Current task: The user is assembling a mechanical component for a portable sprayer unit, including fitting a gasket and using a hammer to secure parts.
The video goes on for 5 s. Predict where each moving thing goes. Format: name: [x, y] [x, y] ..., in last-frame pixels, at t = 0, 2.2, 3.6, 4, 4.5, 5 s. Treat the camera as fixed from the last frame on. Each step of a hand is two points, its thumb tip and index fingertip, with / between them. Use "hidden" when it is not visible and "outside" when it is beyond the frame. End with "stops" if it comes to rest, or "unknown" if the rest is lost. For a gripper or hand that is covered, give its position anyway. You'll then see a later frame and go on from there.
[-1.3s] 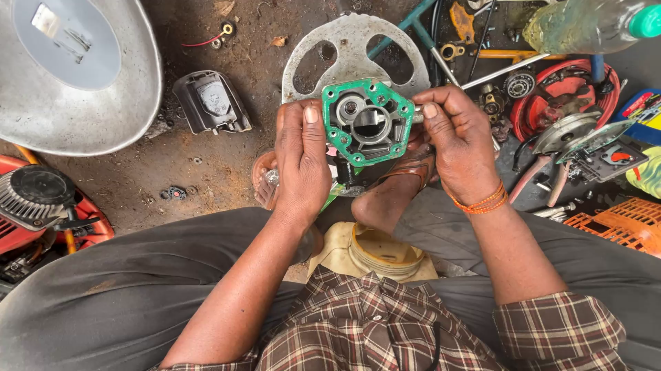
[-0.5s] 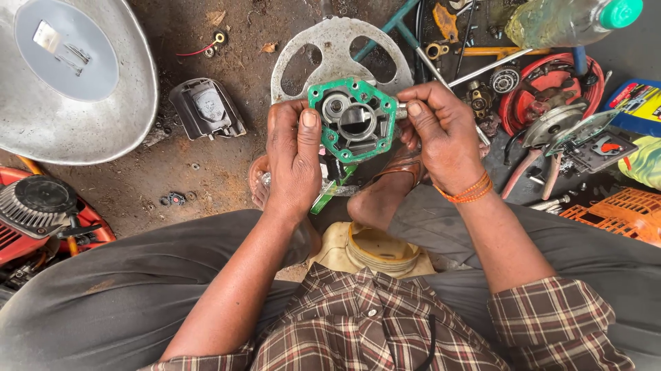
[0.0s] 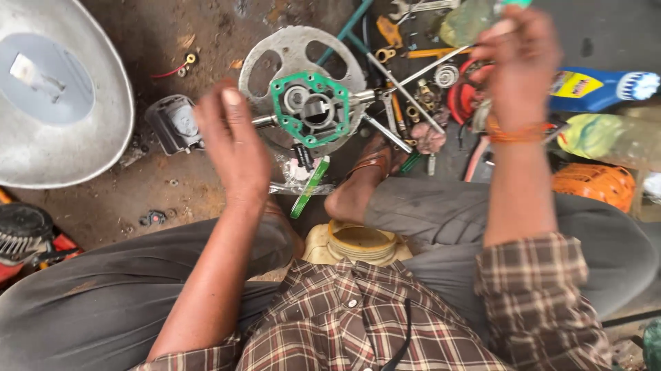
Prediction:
metal pump housing with green gasket: [311, 108] [311, 108] [325, 74] [330, 75] [327, 80] [335, 70]
black gear shaft with bearings: hidden hidden [349, 79] [343, 82] [350, 81] [403, 74]
left hand: [231, 94]/[231, 86] [309, 127]/[318, 94] [321, 104]/[326, 85] [308, 92]/[314, 65] [307, 79]/[304, 53] [324, 100]/[329, 86]
right hand: [499, 26]/[503, 14] [351, 145]/[382, 85] [347, 101]/[352, 58] [345, 102]/[343, 63] [350, 104]/[346, 62] [394, 96]/[409, 50]

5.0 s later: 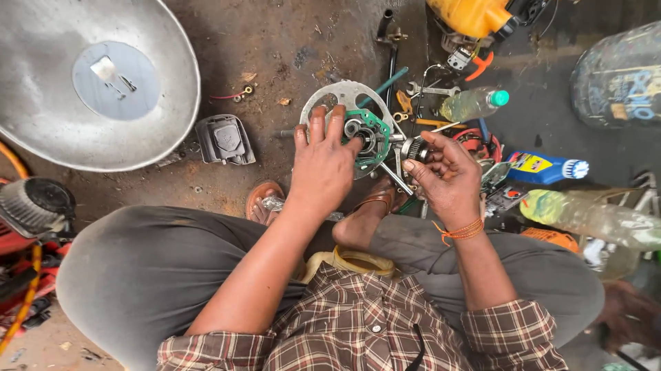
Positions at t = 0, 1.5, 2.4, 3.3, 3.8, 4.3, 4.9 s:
metal pump housing with green gasket: [365, 136] [354, 139] stops
black gear shaft with bearings: [415, 149] [436, 140] [396, 157] stops
left hand: [348, 157]/[354, 147] [321, 134]/[312, 120] [335, 129]/[322, 118] [343, 140]/[317, 114] [346, 141]/[315, 115] [349, 140]/[320, 119] [347, 138]/[324, 124]
right hand: [407, 165]/[422, 133] [446, 142]/[444, 125] [391, 139]/[388, 128] [392, 141]/[387, 134] stops

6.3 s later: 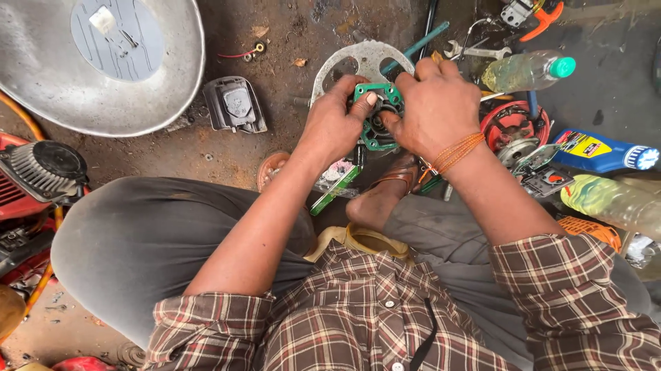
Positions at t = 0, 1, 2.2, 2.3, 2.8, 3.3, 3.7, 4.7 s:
left hand: [372, 97]/[365, 84] [370, 99]/[364, 91] [344, 83]/[336, 96] [335, 93]/[321, 112] [338, 98]/[343, 115] [382, 115]/[380, 103] [379, 120]/[381, 123] [373, 117]/[369, 120]
right hand: [386, 120]/[405, 89] [383, 127]/[406, 95] [382, 125]/[408, 105] [381, 125]/[407, 104] [388, 109]/[411, 89] [430, 109]/[420, 123] [423, 111]/[413, 124] [414, 109]/[406, 125]

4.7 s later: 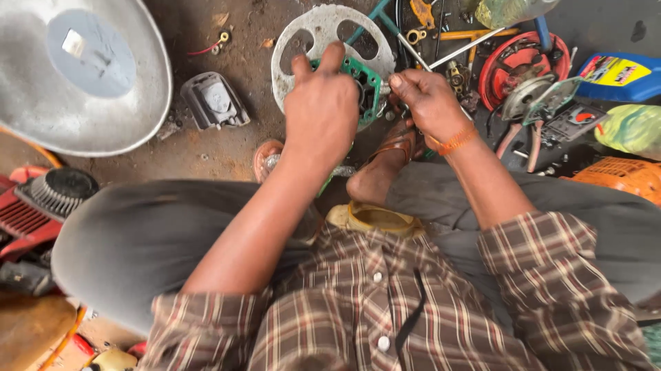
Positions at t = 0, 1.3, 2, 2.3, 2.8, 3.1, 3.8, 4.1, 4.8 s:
metal pump housing with green gasket: [359, 91] [364, 91] [381, 80] [396, 65] [398, 58] [395, 60] [397, 59] [397, 58] [389, 75]
black gear shaft with bearings: hidden [449, 69] [395, 92] [386, 87] [383, 84] [384, 79] [382, 82] [388, 76] [379, 92]
left hand: [342, 100]/[339, 104] [307, 68]/[303, 76] [342, 78]/[336, 60] [339, 78]/[333, 72] [340, 79]/[337, 72] [338, 84]/[338, 67] [338, 77]/[340, 68] [336, 80]/[342, 70] [377, 84]/[349, 66]
right hand: [393, 78]/[389, 96] [438, 89]/[445, 46] [386, 117]/[377, 75] [381, 116]/[380, 70] [378, 113]/[375, 72] [377, 112]/[375, 65] [383, 109]/[373, 60] [414, 80]/[414, 45] [430, 74]/[424, 68]

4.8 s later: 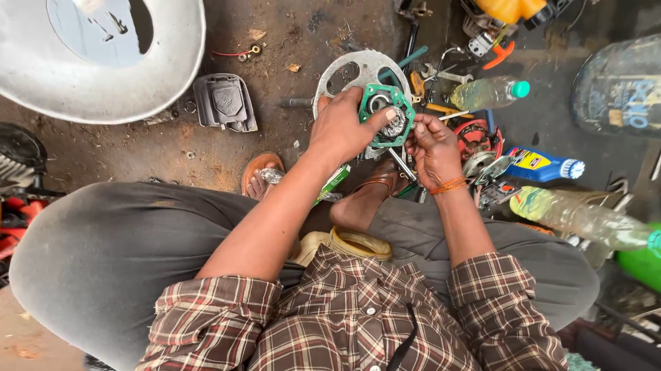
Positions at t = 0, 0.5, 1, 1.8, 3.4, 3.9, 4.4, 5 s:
metal pump housing with green gasket: [386, 115] [376, 117] [377, 119] [374, 127] [453, 120] stops
steel hammer: hidden hidden hidden hidden hidden hidden outside [612, 169]
left hand: [393, 113]/[364, 95] [388, 117]/[361, 102] [373, 100]/[356, 99] [361, 102]/[350, 88] unknown
right hand: [419, 123]/[413, 119] [409, 125]/[404, 120] [412, 115]/[422, 93] [435, 128]/[457, 95] [583, 256]/[577, 254] unknown

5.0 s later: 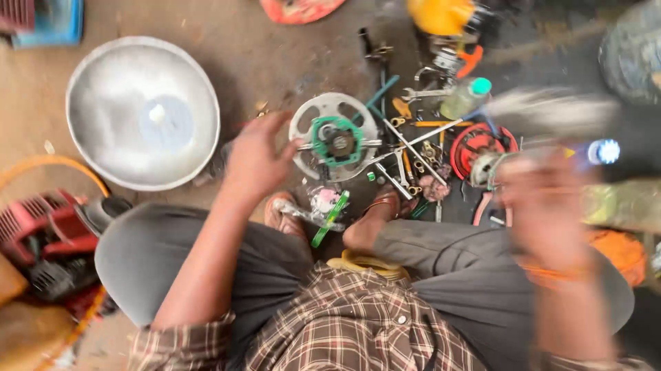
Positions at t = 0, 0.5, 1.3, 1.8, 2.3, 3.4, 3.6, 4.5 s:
metal pump housing with green gasket: [336, 140] [297, 161] [297, 152] [300, 154] [309, 168] [302, 161] [304, 161] [294, 159]
steel hammer: [542, 122] [340, 179] [315, 164] [316, 146] [324, 137] [322, 164] [342, 161] [336, 146]
left hand: [300, 146]/[287, 115] [307, 201]/[284, 133] [313, 189]/[285, 125] [318, 192]/[288, 129] [321, 202]/[294, 136] [316, 195]/[287, 135] [314, 192]/[286, 133] [311, 197]/[285, 133]
right hand: [491, 180]/[493, 168] [343, 198]/[344, 173] [320, 190]/[319, 172] [318, 175]/[315, 149] [326, 169]/[325, 146] [339, 187]/[339, 173] [344, 185]/[341, 162] [346, 180]/[349, 155]

